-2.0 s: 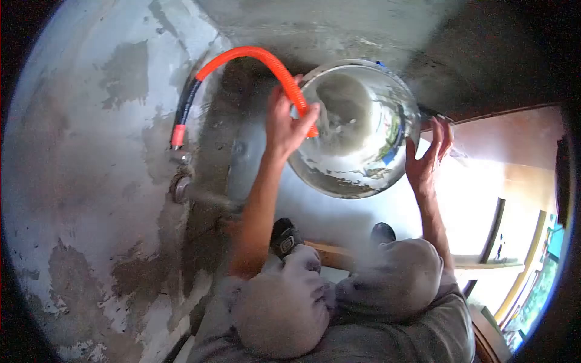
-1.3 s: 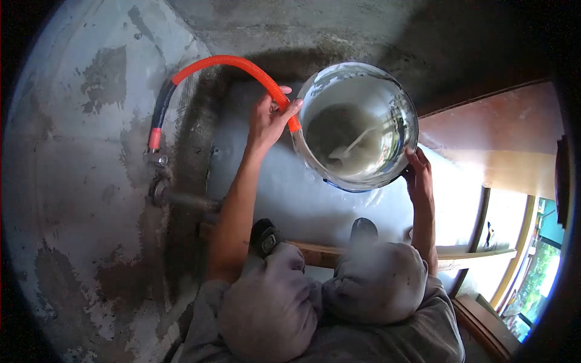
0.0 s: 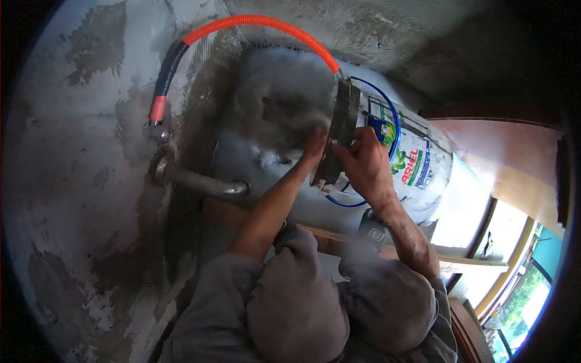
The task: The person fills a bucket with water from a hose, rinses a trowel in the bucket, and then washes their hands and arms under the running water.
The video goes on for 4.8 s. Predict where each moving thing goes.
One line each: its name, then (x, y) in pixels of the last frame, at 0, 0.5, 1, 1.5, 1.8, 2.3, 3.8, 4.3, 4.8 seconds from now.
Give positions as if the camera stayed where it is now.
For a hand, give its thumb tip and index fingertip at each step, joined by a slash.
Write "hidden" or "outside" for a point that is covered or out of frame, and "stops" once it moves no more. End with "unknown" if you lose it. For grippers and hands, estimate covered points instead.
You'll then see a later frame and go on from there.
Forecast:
white plastic bucket with blue handle: (386, 150) (402, 148) (375, 122) (358, 95) (358, 98) (350, 101) (373, 136) (405, 145) (404, 145)
orange corrugated hose: (229, 22) (229, 22) (229, 22) (233, 21) (231, 23) (229, 22) (241, 25) (243, 19) (227, 26)
left hand: (332, 140)/(330, 135) (352, 160)/(348, 148) (334, 85)/(320, 72) (320, 49)/(319, 37) (317, 58)/(325, 48) (324, 60)/(333, 59) (334, 60)/(331, 54) (340, 57)/(336, 48) (339, 67)/(336, 56)
right hand: (338, 147)/(355, 137) (317, 159)/(333, 144) (385, 134)/(406, 127) (393, 119)/(411, 101) (409, 124)/(416, 119) (410, 141)/(417, 125) (376, 151)/(393, 141) (361, 145)/(396, 127) (359, 146)/(392, 134)

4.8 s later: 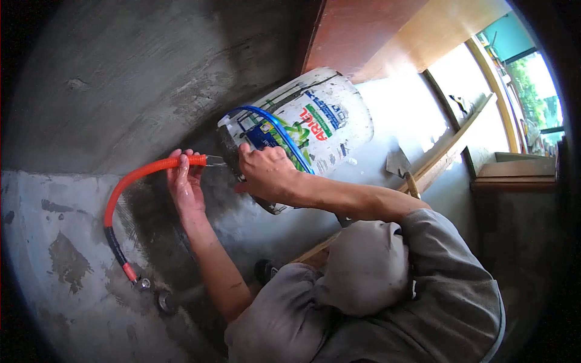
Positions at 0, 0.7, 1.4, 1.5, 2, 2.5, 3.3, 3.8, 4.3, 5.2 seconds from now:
white plastic bucket with blue handle: (295, 136) (249, 150) (202, 157) (204, 156) (206, 157) (206, 160) stops
orange corrugated hose: (118, 191) (120, 181) (119, 180) (121, 181) (125, 177) stops
steel trowel with wooden handle: (402, 169) (402, 169) (402, 169) (402, 169) (402, 169) (402, 169) (398, 167) (361, 163) (328, 172) (317, 193)
left hand: (182, 157)/(178, 149) (162, 159)/(164, 148) (177, 154)/(172, 157) (183, 154)/(172, 155) (146, 251)/(140, 248) (118, 267)/(101, 265) (147, 277)/(139, 270) (147, 277)/(144, 272) (146, 277)/(143, 271) (194, 202)/(179, 205)
right hand: (238, 191)/(252, 156) (239, 151)/(266, 125) (239, 129)/(247, 127) (242, 126)/(249, 125) (252, 121)/(251, 120) (372, 149)/(379, 136) (405, 181)/(409, 175) (380, 181)/(378, 178) (355, 188)/(351, 185) (350, 206)/(340, 205)

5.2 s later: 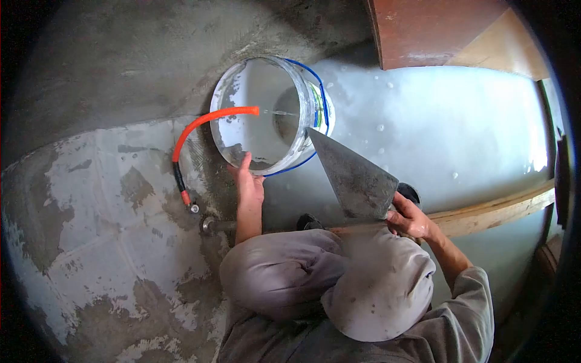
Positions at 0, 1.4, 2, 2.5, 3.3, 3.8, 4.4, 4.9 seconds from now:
steel trowel with wooden handle: (361, 183) (408, 155) (409, 139) (424, 135) (342, 105) (370, 168) (355, 109) (381, 161)
left hand: (246, 154)/(237, 151) (305, 156)/(292, 142) (305, 153)/(293, 141) (305, 154)/(293, 140) (304, 154)/(293, 140) (303, 154)/(292, 143) (310, 155)/(297, 144) (309, 151)/(298, 139)
right hand: (386, 212)/(381, 205) (409, 193)/(409, 190) (416, 166)/(401, 173) (415, 155)/(408, 157) (352, 170)/(352, 170) (390, 217)/(392, 202) (382, 167)/(387, 147) (412, 215)/(412, 178)

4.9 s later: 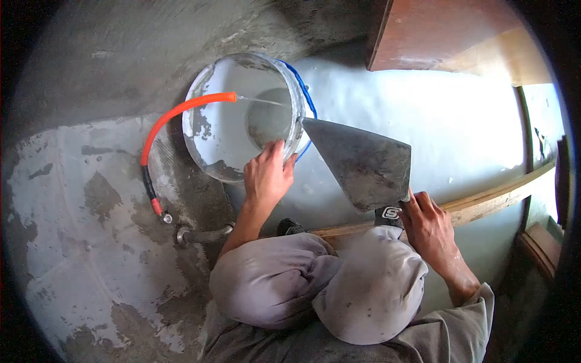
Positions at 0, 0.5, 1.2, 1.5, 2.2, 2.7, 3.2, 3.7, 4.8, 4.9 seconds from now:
white plastic bucket with blue handle: (247, 118) (246, 119) (246, 116) (246, 117) (252, 117) (251, 118) (253, 117) (246, 126) (236, 127) (236, 126)
steel trowel with wooden handle: (370, 165) (366, 155) (369, 162) (378, 164) (351, 132) (361, 147) (331, 83) (364, 151) (336, 116) (337, 115)
left hand: (293, 157)/(281, 144) (295, 158)/(284, 148) (294, 156)/(283, 145) (293, 156)/(282, 145) (296, 156)/(281, 146) (294, 156)/(281, 144) (299, 157)/(280, 154) (274, 179)/(263, 169) (261, 180)/(261, 166) (262, 180)/(263, 164)
right hand: (405, 218)/(404, 181) (401, 218)/(400, 178) (415, 204)/(406, 171) (408, 221)/(410, 183) (382, 191)/(385, 153) (390, 204)/(389, 176) (377, 137)/(371, 110) (399, 201)/(399, 166) (410, 153)/(386, 120) (416, 146)/(389, 115)

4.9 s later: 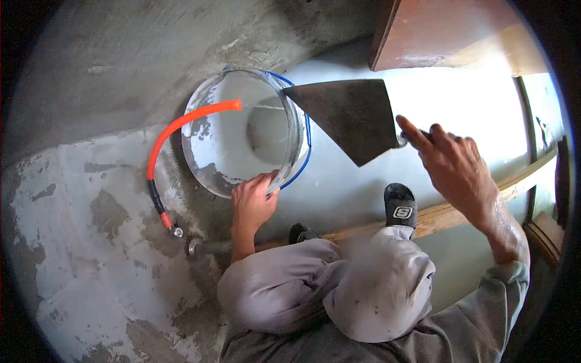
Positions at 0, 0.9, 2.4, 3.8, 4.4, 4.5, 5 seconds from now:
white plastic bucket with blue handle: (245, 132) (247, 133) (223, 137) stops
orange corrugated hose: (170, 128) (170, 128) (165, 134) (152, 145) (152, 144) (152, 144) (164, 135)
steel trowel with wooden handle: (354, 118) (361, 161) (346, 148) (300, 148) (305, 153) (304, 152) (313, 144)
left hand: (275, 186)/(276, 171) (272, 194)/(270, 182) (211, 85)/(216, 83) (213, 112)/(213, 115) (214, 120)/(212, 122) (214, 121)/(214, 122) (219, 132)/(220, 134)
right hand: (433, 147)/(407, 117) (400, 211)/(395, 187) (392, 192)/(385, 158) (342, 201)/(334, 164) (357, 200)/(346, 164) (354, 201)/(344, 165) (354, 192)/(346, 171)

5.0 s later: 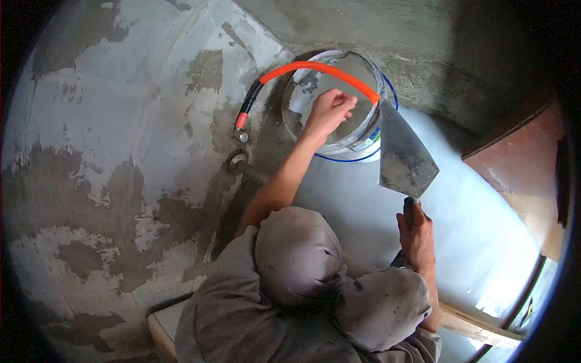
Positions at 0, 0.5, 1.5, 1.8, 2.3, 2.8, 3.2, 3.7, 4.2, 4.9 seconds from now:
steel trowel with wooden handle: (404, 163) (409, 161) (413, 163) (413, 164) (407, 162) (393, 150) (392, 144) (395, 127) (402, 121) (409, 154)
left hand: (355, 100)/(352, 102) (235, 135)/(238, 137) (232, 135)/(240, 132) (231, 136)/(239, 132) (363, 82)/(359, 82) (361, 74)/(353, 67) (359, 80)/(341, 62) (358, 80)/(339, 64) (362, 84)/(342, 66) (363, 91)/(339, 71)
right hand: (402, 216)/(409, 199) (405, 217)/(412, 202) (405, 218)/(412, 203) (404, 217)/(411, 202) (403, 219)/(413, 195) (395, 208)/(409, 181) (394, 202)/(408, 174) (405, 185)/(416, 155) (418, 182)/(427, 152) (432, 220)/(439, 184)

